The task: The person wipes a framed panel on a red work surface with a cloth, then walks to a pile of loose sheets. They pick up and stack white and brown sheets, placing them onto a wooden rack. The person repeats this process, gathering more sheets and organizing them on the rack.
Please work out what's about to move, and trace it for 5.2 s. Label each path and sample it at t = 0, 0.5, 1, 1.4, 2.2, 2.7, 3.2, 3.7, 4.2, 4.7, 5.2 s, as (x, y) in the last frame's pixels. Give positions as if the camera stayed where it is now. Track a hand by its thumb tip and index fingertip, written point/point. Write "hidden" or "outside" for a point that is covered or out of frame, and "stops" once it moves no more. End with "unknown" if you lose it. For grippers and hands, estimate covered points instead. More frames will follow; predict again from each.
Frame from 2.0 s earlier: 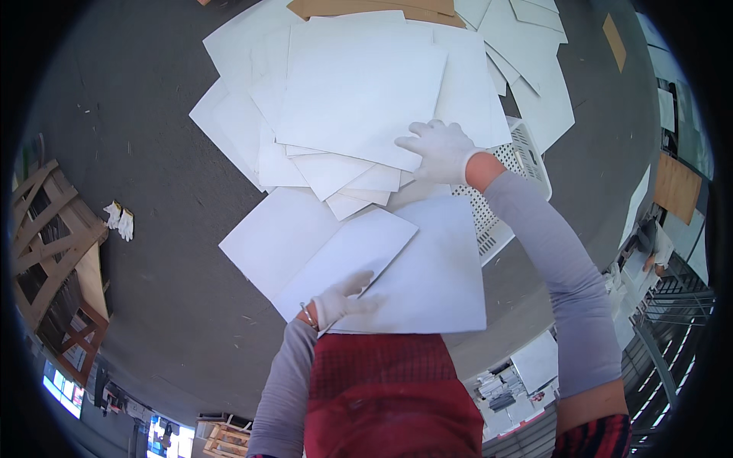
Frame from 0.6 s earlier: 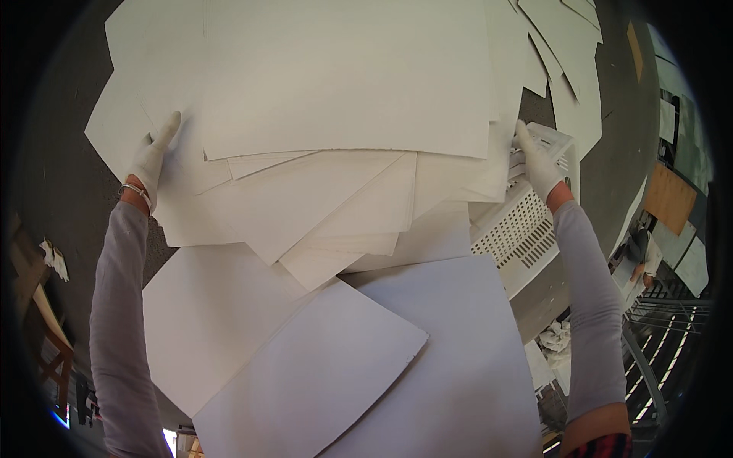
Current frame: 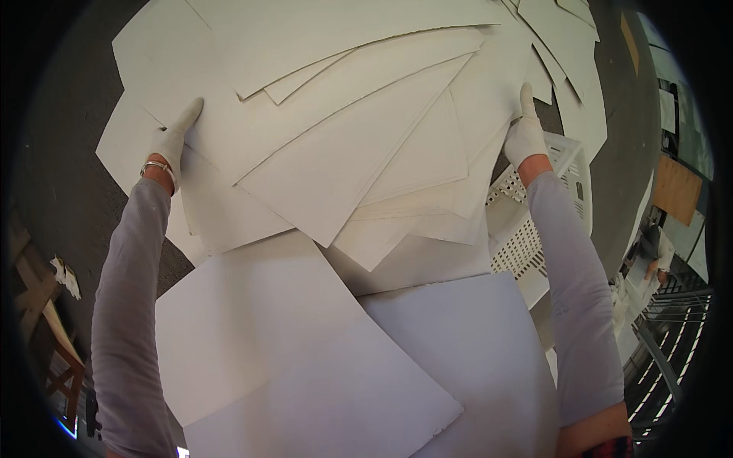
large stack of white cardboard sheets: (344, 120) (324, 106) hidden hidden hidden hidden hidden hidden hidden hidden hidden
left hand: (200, 99)/(182, 118) (148, 150)/(147, 150) unknown
right hand: (522, 85)/(509, 90) (521, 138)/(514, 114) (637, 339)/(642, 261) unknown

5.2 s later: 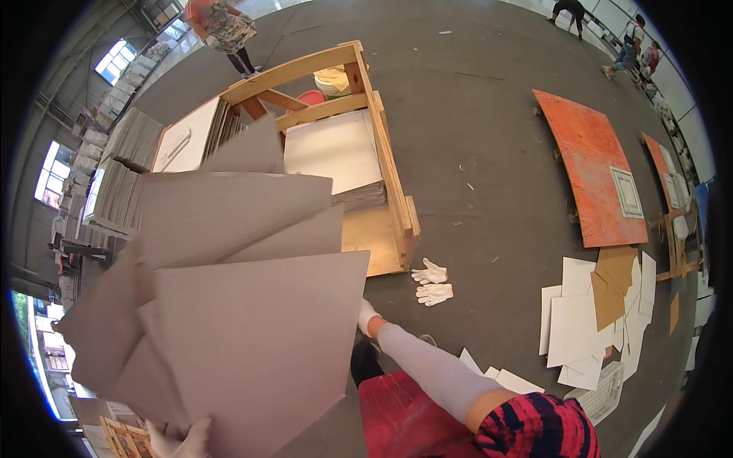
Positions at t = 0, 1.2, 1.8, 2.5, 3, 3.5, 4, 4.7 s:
large stack of white cardboard sheets: (229, 315) (278, 224) (286, 219) (271, 217) (264, 220) (287, 231) (285, 227) (296, 230)
left hand: (200, 418)/(167, 393) (261, 246)/(260, 241) (248, 228)/(247, 225) (226, 262)/(228, 257) (226, 262)/(227, 253) (266, 261)/(265, 239) (264, 255)/(265, 246) (266, 255)/(266, 235)
right hand: (344, 294)/(339, 293) (326, 234)/(318, 208) (330, 210)/(329, 204) (291, 201)/(283, 182) (307, 191)/(305, 189) (330, 200)/(324, 179) (311, 213)/(311, 213) (374, 176)/(379, 181)

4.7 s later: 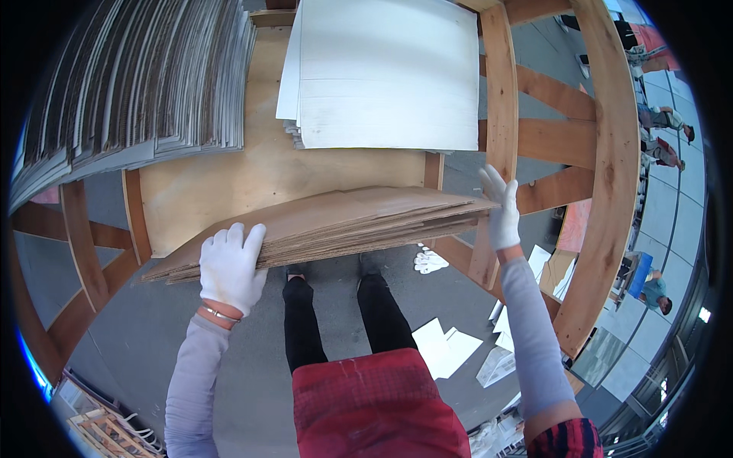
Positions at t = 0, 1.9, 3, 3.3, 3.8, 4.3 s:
large stack of white cardboard sheets: (338, 227) (284, 233) (301, 225) (289, 229) (302, 216) (312, 227)
left hand: (260, 267)/(260, 228) (312, 256)/(319, 230) (286, 242)/(271, 206) (116, 290)/(131, 266) (148, 262)/(164, 247) (159, 274)/(189, 282)
right hand: (516, 181)/(491, 166) (293, 131)/(296, 109) (381, 226)/(347, 190) (379, 218)/(359, 191) (455, 159)/(421, 159) (449, 160)/(419, 143)

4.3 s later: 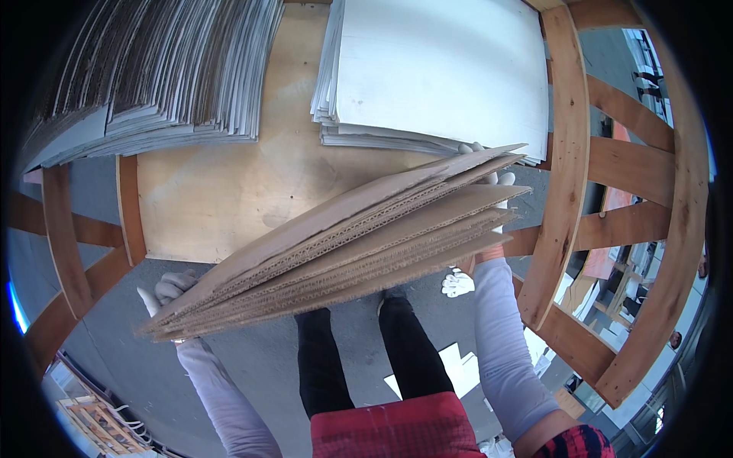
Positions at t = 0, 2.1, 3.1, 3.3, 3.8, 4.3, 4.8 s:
large stack of white cardboard sheets: (338, 246) (399, 338) (482, 43) (486, 47) (494, 63) stops
left hand: (141, 289)/(178, 303) (201, 276)/(237, 277) (330, 87)/(289, 67) (332, 96)/(290, 100) (276, 149)/(259, 152) (279, 339)/(272, 324) (328, 349)/(322, 333)
right hand: (513, 175)/(475, 151) (514, 278)/(490, 272) (503, 192)/(500, 187) (510, 163)/(492, 170) (441, 315)/(444, 301) (329, 446)/(324, 439) (321, 439)/(315, 431)

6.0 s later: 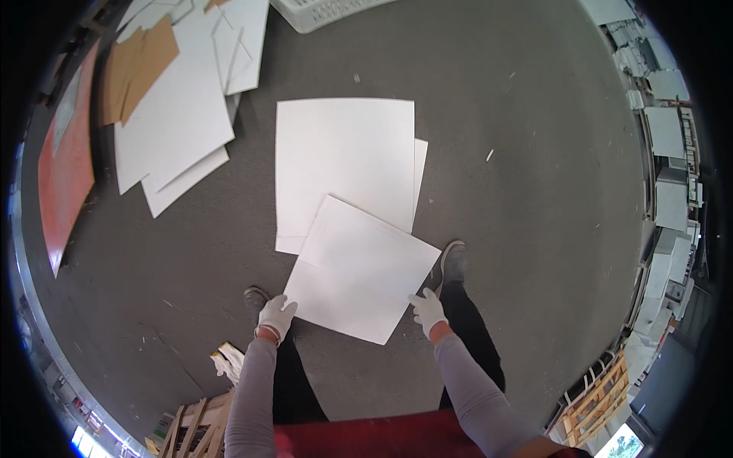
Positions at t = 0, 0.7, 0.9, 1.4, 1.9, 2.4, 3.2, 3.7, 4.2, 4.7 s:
small stack of white cardboard sheets: (355, 229) (349, 216) (341, 188) (328, 185) (354, 190) outside (161, 122) (168, 114) (165, 123) (121, 135)
left hand: (293, 304)/(281, 294) (290, 250)/(281, 250) (271, 193)/(262, 196) (284, 209)/(263, 214) (291, 278)/(292, 269) (249, 272)/(261, 249) (120, 180)/(125, 186) (170, 188)/(176, 196) (149, 196)/(159, 199) (99, 238)/(111, 235)
right hand: (412, 298)/(421, 288) (398, 239)/(399, 232) (439, 189)/(451, 184) (404, 189)/(418, 190) (481, 209)/(473, 200) (652, 149)/(613, 146) (264, 38)/(302, 31) (257, 60)/(259, 60) (210, 80)/(214, 86) (209, 81)/(218, 84)

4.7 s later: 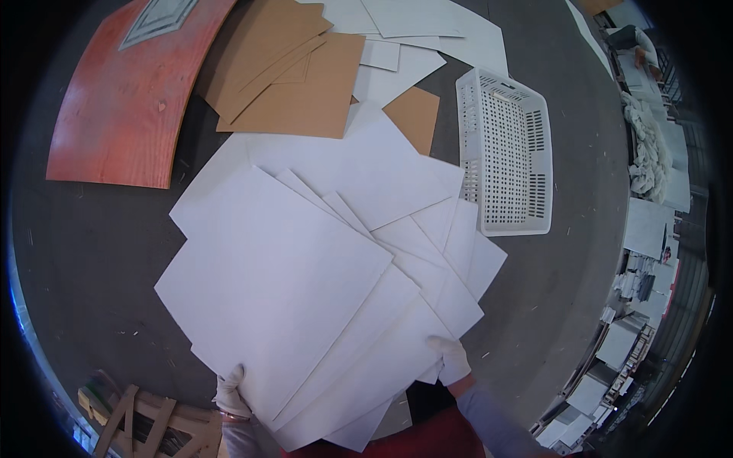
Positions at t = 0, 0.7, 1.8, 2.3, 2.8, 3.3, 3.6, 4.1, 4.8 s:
small stack of white cardboard sheets: (315, 298) (322, 393) (383, 342) (386, 336) (386, 335) (388, 323) (392, 315) (391, 316) (391, 337)
left hand: (240, 367)/(235, 348) (237, 411)/(240, 402) (407, 401)/(405, 408) (390, 393)/(383, 353) (381, 360)/(392, 333) (395, 350)/(384, 314) (393, 373)/(399, 330) (376, 355)/(381, 336) (386, 392)/(392, 367)
right hand: (430, 340)/(426, 331) (431, 399)/(421, 390) (478, 363)/(453, 363) (430, 382)/(428, 371) (426, 404)/(424, 391) (407, 380)/(416, 362) (440, 345)/(437, 340) (463, 305)/(457, 302) (506, 272)/(501, 271)

